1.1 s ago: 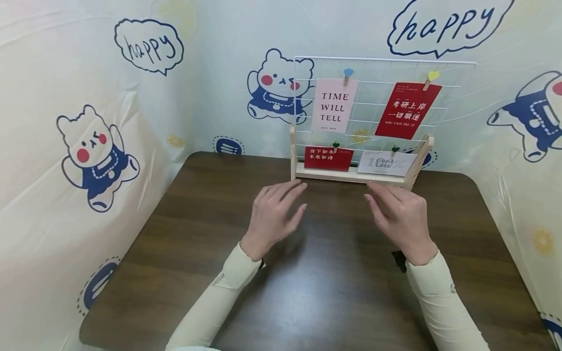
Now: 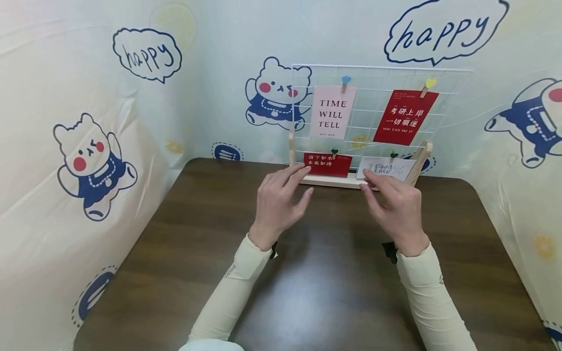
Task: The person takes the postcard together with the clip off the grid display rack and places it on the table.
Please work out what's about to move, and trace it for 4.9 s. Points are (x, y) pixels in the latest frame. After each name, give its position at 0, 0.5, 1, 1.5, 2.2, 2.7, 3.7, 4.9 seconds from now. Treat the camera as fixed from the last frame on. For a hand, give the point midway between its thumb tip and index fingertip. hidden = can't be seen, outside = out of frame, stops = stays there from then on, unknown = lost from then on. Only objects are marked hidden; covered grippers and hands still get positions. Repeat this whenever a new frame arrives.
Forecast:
left hand: (304, 179) (301, 174) (302, 165) (300, 157) (305, 147) (306, 140) (299, 113) (302, 88)
right hand: (354, 180) (348, 175) (349, 168) (348, 159) (343, 146) (340, 137) (344, 106) (342, 71)

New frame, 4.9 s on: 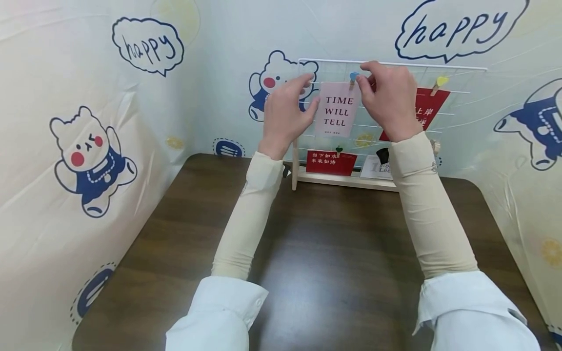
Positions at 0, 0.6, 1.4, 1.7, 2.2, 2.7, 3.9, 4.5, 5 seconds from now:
pale pink "TIME WILL TELL" postcard: (338, 109) (338, 109) (339, 110) (338, 110) (334, 112) (335, 126) (327, 160) (321, 179) (317, 189)
blue heart wooden clip: (353, 80) (353, 80) (352, 82) (350, 82) (355, 73) (367, 95) (396, 141) (411, 155) (424, 166)
left hand: (309, 84) (316, 82) (317, 84) (315, 84) (313, 86) (314, 99) (307, 136) (302, 155) (298, 166)
right hand: (351, 67) (346, 69) (346, 73) (344, 73) (349, 64) (361, 87) (391, 138) (403, 151) (421, 163)

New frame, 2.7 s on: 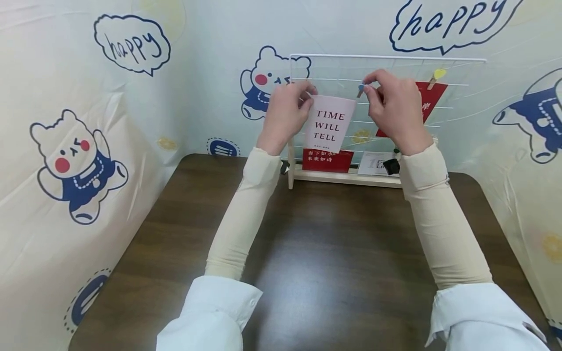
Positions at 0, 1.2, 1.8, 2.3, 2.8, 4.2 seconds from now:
pale pink "TIME WILL TELL" postcard: (328, 124) (322, 159) (316, 178) (312, 189) (310, 197) (312, 211)
blue heart wooden clip: (361, 91) (392, 138) (408, 152) (422, 163) (429, 173) (429, 211)
left hand: (307, 95) (301, 134) (297, 154) (293, 164) (292, 172) (292, 186)
right hand: (354, 83) (387, 135) (400, 147) (418, 159) (427, 171) (428, 209)

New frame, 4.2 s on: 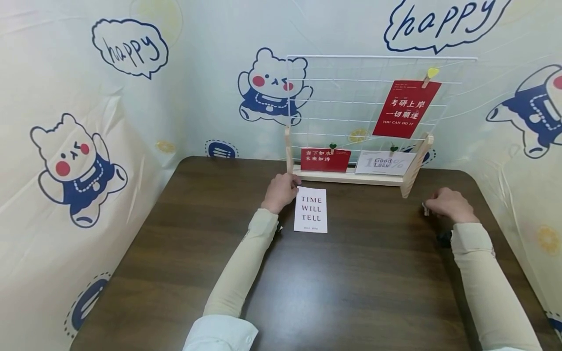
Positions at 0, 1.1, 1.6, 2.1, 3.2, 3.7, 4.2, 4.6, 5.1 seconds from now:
left hand: (291, 186) (289, 184) (297, 173) (304, 159) (322, 134) (332, 124) (342, 117) (352, 110) (366, 100)
right hand: (425, 206) (427, 208) (422, 191) (421, 165) (423, 124) (426, 105) (428, 90) (431, 73) (430, 65)

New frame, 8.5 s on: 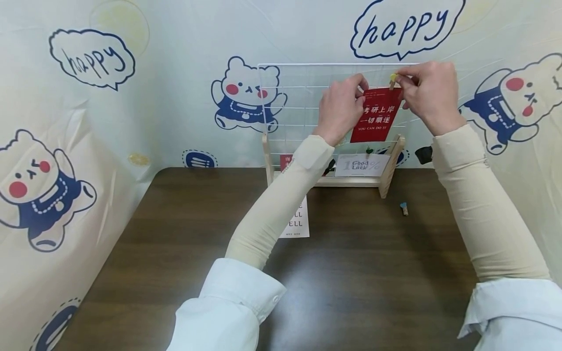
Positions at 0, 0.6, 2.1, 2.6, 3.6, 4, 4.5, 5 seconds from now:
red "YOU CAN DO IT" postcard: (376, 115) (379, 118) (373, 154) (379, 167) (378, 194) (376, 203) (378, 212) (381, 216)
yellow heart wooden clip: (393, 80) (409, 75) (430, 145) (429, 157) (435, 180) (434, 188) (429, 196) (428, 202)
left hand: (359, 92) (361, 95) (356, 132) (361, 147) (360, 171) (358, 181) (355, 190) (355, 195)
right hand: (389, 70) (405, 68) (425, 143) (425, 156) (431, 181) (430, 188) (427, 198) (427, 203)

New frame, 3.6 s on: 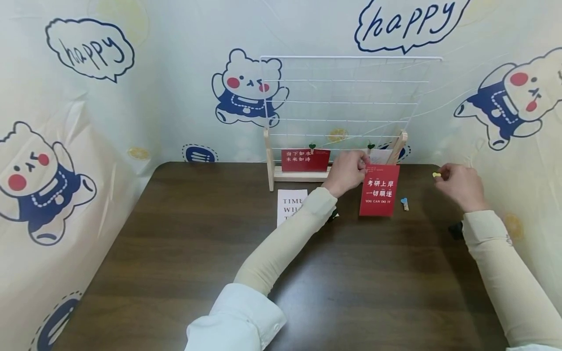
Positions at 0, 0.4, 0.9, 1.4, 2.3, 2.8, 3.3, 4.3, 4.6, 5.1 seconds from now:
red "YOU CAN DO IT" postcard: (379, 190) (378, 199) (380, 208) (382, 212) stops
yellow heart wooden clip: (436, 176) (435, 184) (431, 193) (429, 198) (428, 203) stops
left hand: (362, 167) (359, 177) (356, 186) (357, 191) (355, 192) (356, 194) (355, 194) (340, 175) (337, 170) (333, 160)
right hand: (432, 177) (432, 184) (428, 194) (428, 199) (426, 203) (426, 204) (424, 204) (418, 195) (409, 185) (391, 169)

